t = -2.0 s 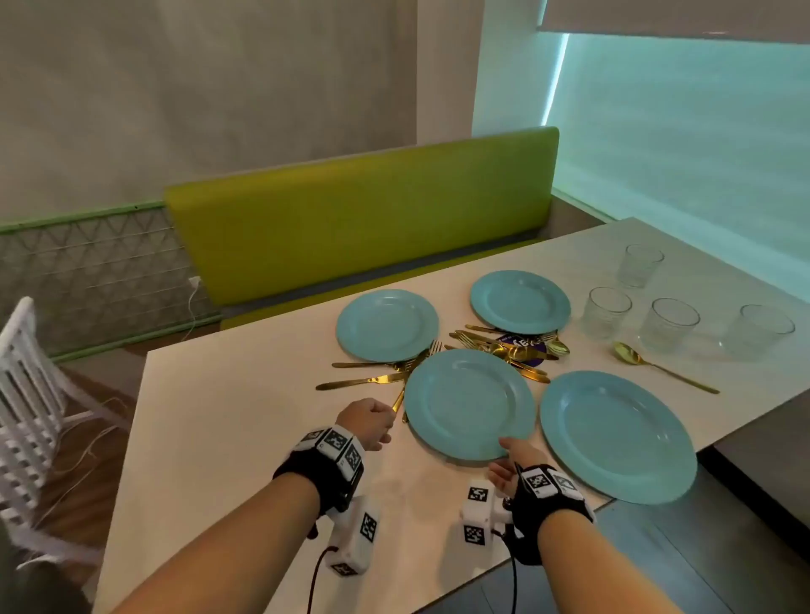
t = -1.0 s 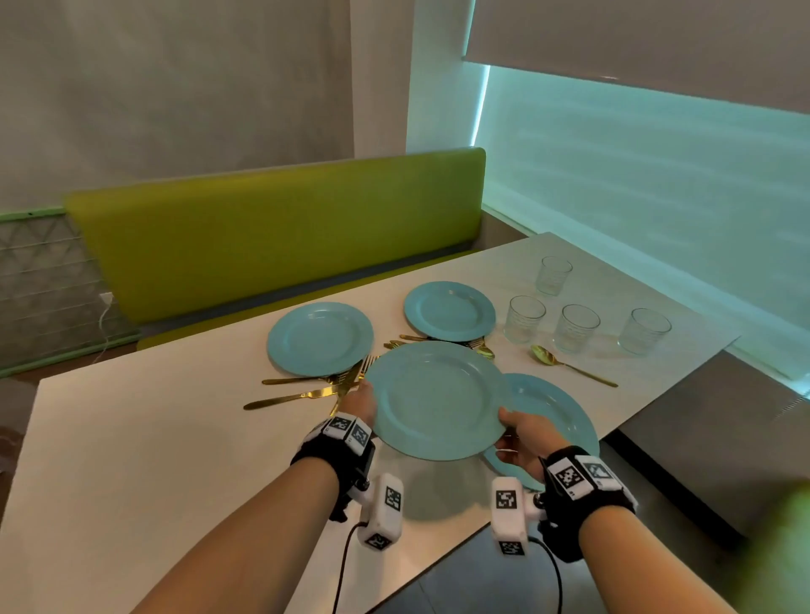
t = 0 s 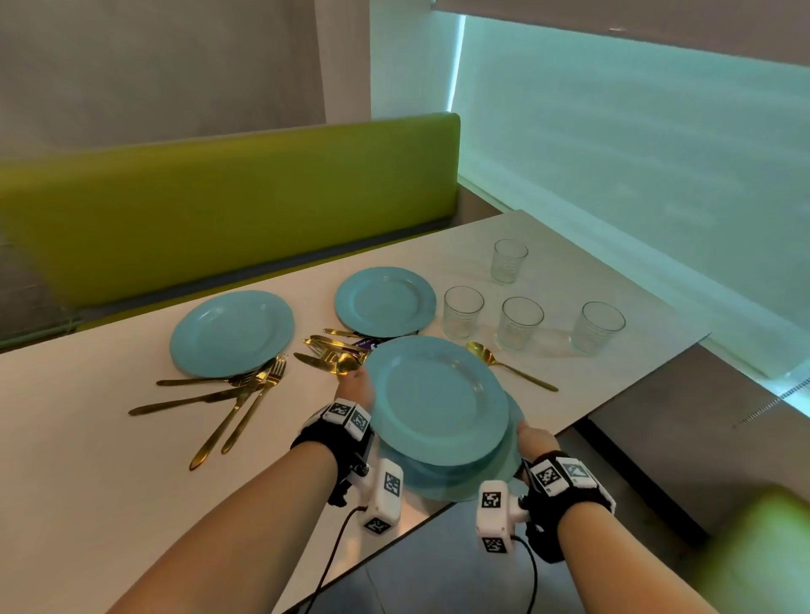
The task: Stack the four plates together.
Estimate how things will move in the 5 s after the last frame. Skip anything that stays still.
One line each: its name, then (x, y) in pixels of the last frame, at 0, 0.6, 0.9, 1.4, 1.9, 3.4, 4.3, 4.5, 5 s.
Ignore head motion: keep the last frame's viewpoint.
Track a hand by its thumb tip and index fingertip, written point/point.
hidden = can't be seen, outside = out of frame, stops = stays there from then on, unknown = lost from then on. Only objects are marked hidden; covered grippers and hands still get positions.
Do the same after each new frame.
turquoise plate: (437, 399) (465, 377) (439, 365) (348, 334) (328, 339) (313, 280) (309, 288) (313, 286) (304, 280)
turquoise plate: (462, 473) (469, 385) (438, 367) (344, 336) (323, 340) hidden hidden hidden hidden
turquoise plate: (232, 333) (232, 333) (232, 333) (232, 333) (235, 334) (325, 298) hidden hidden hidden
turquoise plate: (385, 301) (385, 301) (385, 301) (385, 301) (385, 301) (385, 301) (398, 303) (399, 291) (368, 250)
left hand: (352, 371)/(354, 379) (382, 343)/(384, 353) (363, 336)/(368, 344) (242, 322)/(249, 339) (179, 375)/(181, 355) (240, 270)/(262, 287) (239, 278)/(256, 296) (243, 279)/(265, 297) (226, 273)/(252, 289)
right hand: (523, 424)/(521, 439) (548, 389)/(545, 399) (517, 355)/(507, 379) (414, 310)/(417, 330) (382, 318)/(385, 335) (365, 261)/(368, 270) (413, 316)/(435, 309) (414, 299)/(432, 301) (377, 264)/(381, 277)

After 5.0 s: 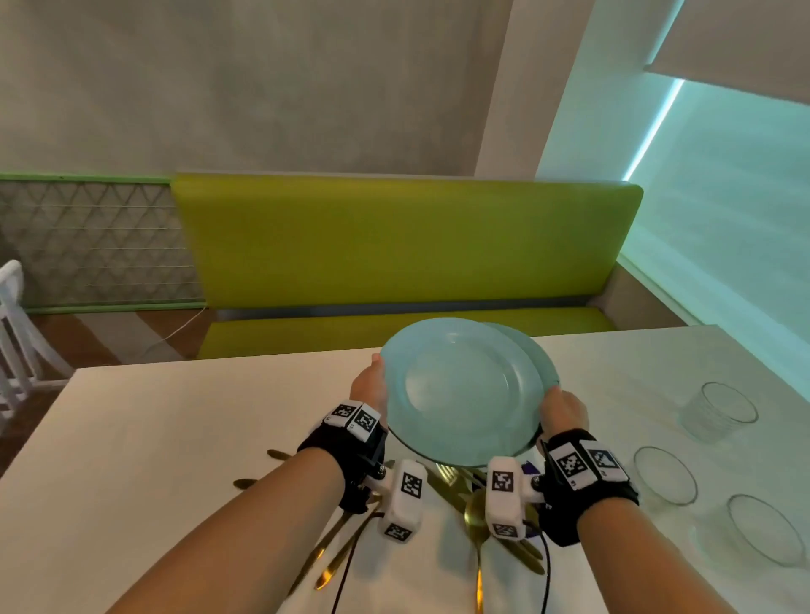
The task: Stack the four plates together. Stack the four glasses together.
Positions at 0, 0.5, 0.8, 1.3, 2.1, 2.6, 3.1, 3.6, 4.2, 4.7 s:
turquoise plate: (461, 390) (322, 457) (229, 497) (171, 508) (156, 449) (151, 438) (143, 436) stops
clear drinking glass: (756, 532) (756, 532) (756, 532) (756, 532) (756, 532) (756, 532) (756, 532) (756, 532) (756, 532) (734, 534)
left hand: (374, 355)/(394, 378) (218, 414)/(233, 417) (127, 464)/(146, 466) (86, 491)/(91, 497) (96, 446)/(93, 451) (99, 441)/(96, 443) (96, 426)/(68, 419) (323, 406)/(318, 384) (637, 507)/(591, 454) (680, 522)/(622, 450)
right hand: (553, 390)/(548, 401) (405, 469)/(405, 466) (318, 492)/(324, 496) (239, 495)/(237, 516) (210, 448)/(219, 451) (197, 441)/(205, 438) (227, 429)/(252, 427) (449, 500)/(440, 502) (753, 590)/(746, 594) (722, 561)/(771, 568)

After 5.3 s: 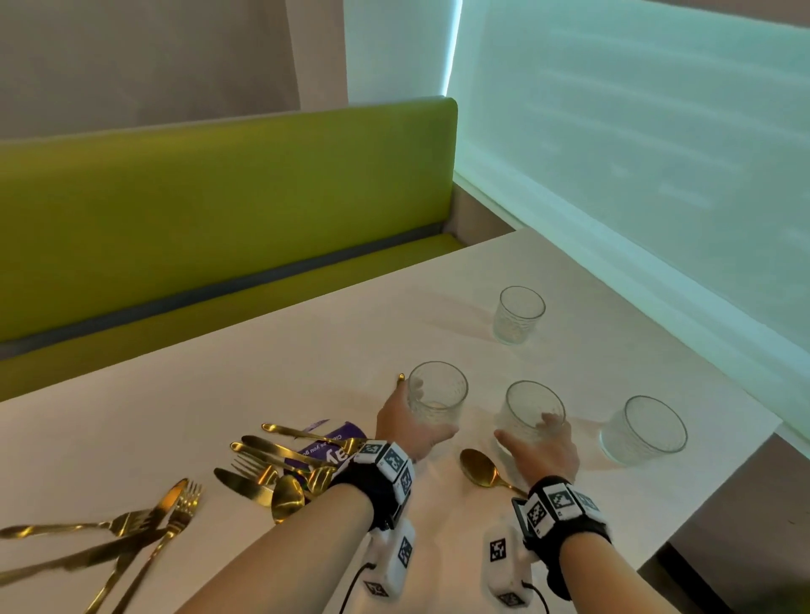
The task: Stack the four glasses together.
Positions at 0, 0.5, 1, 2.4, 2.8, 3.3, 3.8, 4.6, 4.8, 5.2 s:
clear drinking glass: (435, 394) (264, 482) outside outside outside outside outside hidden hidden hidden
clear drinking glass: (532, 413) (367, 492) outside outside outside outside outside hidden hidden hidden
left hand: (458, 427)/(422, 384) (292, 526)/(256, 453) outside outside outside outside outside (240, 384)/(232, 362) (305, 345)/(304, 334) (340, 323)/(340, 317)
right hand: (497, 430)/(541, 417) (337, 501)/(400, 464) outside outside outside outside outside (421, 424)/(443, 419) (478, 362)/(500, 364) (496, 337)/(541, 336)

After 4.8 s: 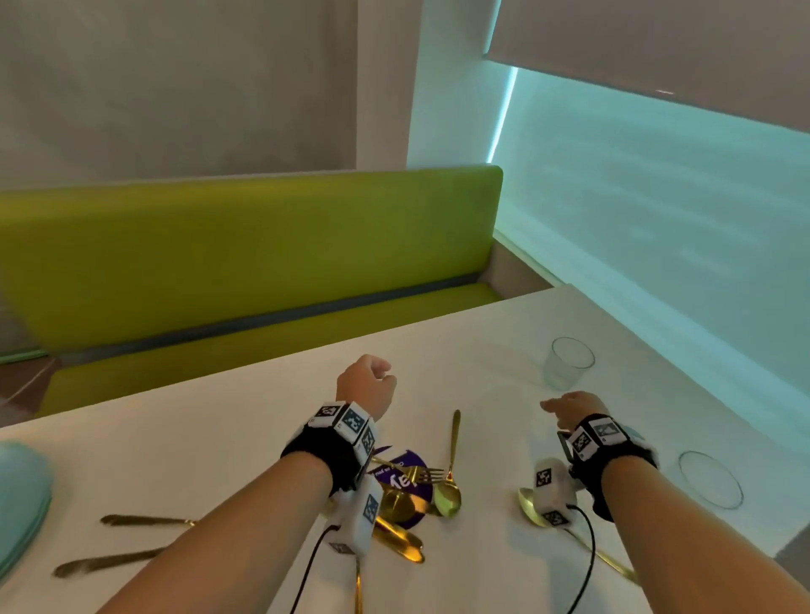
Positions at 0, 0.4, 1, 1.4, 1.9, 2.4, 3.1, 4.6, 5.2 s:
clear drinking glass: (567, 363) (567, 363) (568, 363) (537, 365) (522, 388) (548, 414) (525, 421) outside outside
clear drinking glass: (702, 481) (702, 481) (702, 481) (702, 481) (702, 481) (702, 481) (696, 485) outside outside
left hand: (390, 373)/(385, 363) (411, 356)/(408, 351) (432, 359)/(429, 354) (479, 372)/(457, 352) (555, 416)/(510, 379) (575, 439)/(532, 399) (550, 445)/(511, 408) outside outside
right hand: (535, 404)/(553, 409) (546, 384)/(587, 387) (540, 371)/(582, 373) (518, 381)/(543, 368) (505, 421)/(524, 389) (634, 515)/(644, 526) (655, 488)/(706, 498) outside outside

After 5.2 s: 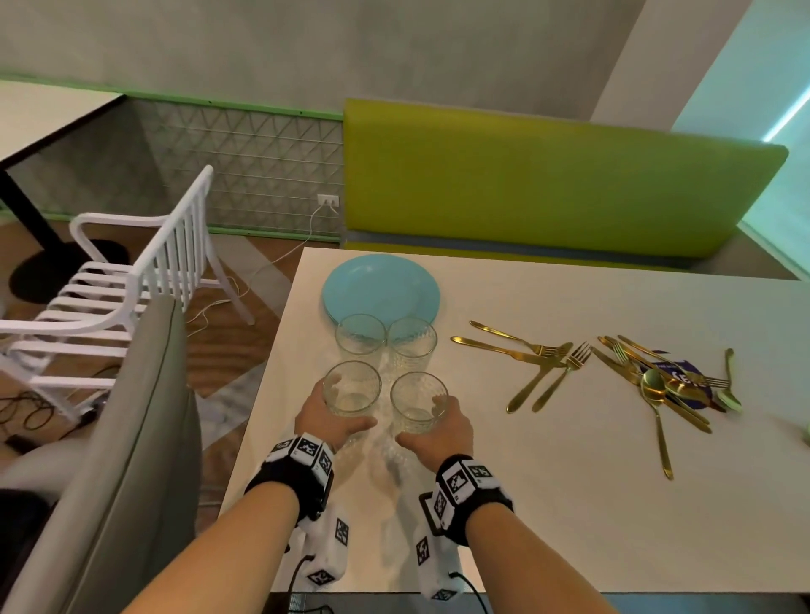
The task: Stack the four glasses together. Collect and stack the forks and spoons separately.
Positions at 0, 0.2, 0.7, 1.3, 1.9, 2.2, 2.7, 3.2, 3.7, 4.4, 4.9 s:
clear drinking glass: (351, 394) (350, 389) (360, 387) (357, 375) stops
clear drinking glass: (418, 403) (416, 400) (417, 392) (410, 379) stops
gold fork: (513, 338) (513, 338) (513, 338) (513, 338) (513, 338) (513, 338) (520, 341) (535, 295) (554, 310) (583, 336) (622, 346)
gold fork: (561, 376) (561, 376) (561, 376) (561, 376) (561, 376) (561, 376) (561, 376) (561, 376) (567, 381) (614, 346) (624, 351)
left hand: (374, 426)/(338, 381) (373, 421)/(338, 376) (379, 417)/(341, 376) (403, 370)/(312, 327) (549, 310)/(537, 296) (538, 329)/(530, 327) (516, 332)/(512, 332) (530, 305)/(522, 302) (556, 314)/(553, 317) (591, 335)/(586, 343) (623, 341)/(633, 353)
right hand: (395, 436)/(433, 402) (398, 434)/(432, 398) (397, 425)/(431, 390) (446, 427)/(475, 379) (628, 391)/(636, 377) (636, 380)/(641, 374) (617, 388)/(619, 382) (573, 382)/(575, 385) (571, 378)/(573, 392) (610, 345)/(610, 353) (623, 351)/(623, 356)

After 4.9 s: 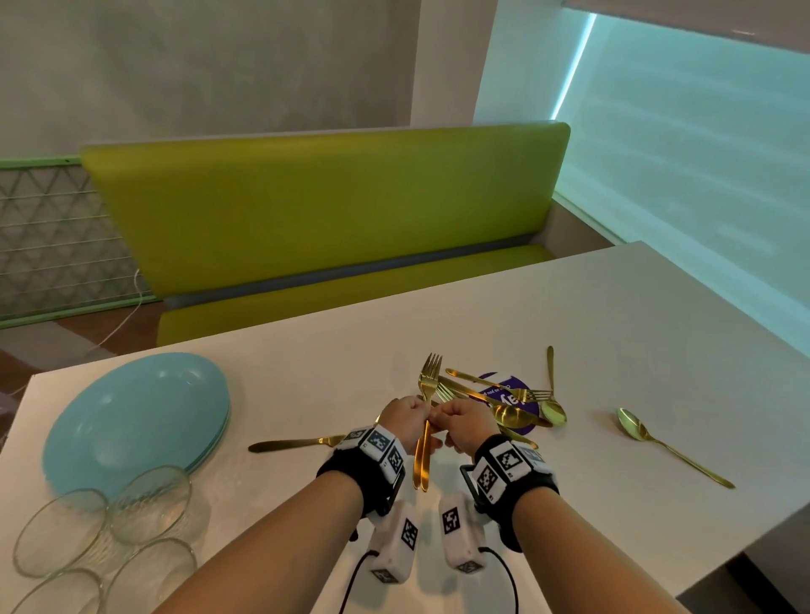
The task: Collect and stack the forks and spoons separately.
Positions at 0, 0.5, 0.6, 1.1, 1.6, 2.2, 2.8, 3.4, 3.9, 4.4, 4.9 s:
gold fork: (424, 411) (439, 385) (436, 381) (416, 378) (406, 375) (414, 373) (434, 378) (401, 367) (389, 368) (382, 380) (373, 550)
gold fork: (428, 415) (442, 384) (437, 382) (412, 383) (402, 381) (411, 378) (428, 383) (395, 374) (385, 375) (384, 380) (389, 525)
gold fork: (466, 410) (466, 410) (466, 410) (466, 410) (470, 409) (433, 381) (430, 385) (397, 374) (386, 375) (385, 380) (389, 528)
gold fork: (500, 385) (500, 385) (500, 385) (500, 385) (500, 385) (500, 385) (500, 385) (482, 382) (478, 379) (424, 415) (402, 515)
left hand: (429, 400)/(437, 415) (430, 394)/(444, 405) (425, 390)/(441, 400) (410, 384)/(422, 398) (406, 387)/(414, 394) (414, 381)/(423, 387) (429, 379)/(442, 387) (395, 373)/(407, 379) (389, 376)/(395, 379) (385, 392)/(394, 388) (409, 494)/(429, 497)
right hand: (431, 411)/(428, 420) (486, 402)/(485, 409) (506, 405)/(502, 412) (492, 419)/(490, 414) (483, 410)/(484, 412) (431, 385)/(431, 394) (429, 396)/(432, 401) (496, 378)/(499, 387) (494, 376)/(492, 377) (432, 391)/(428, 390) (421, 468)/(419, 460)

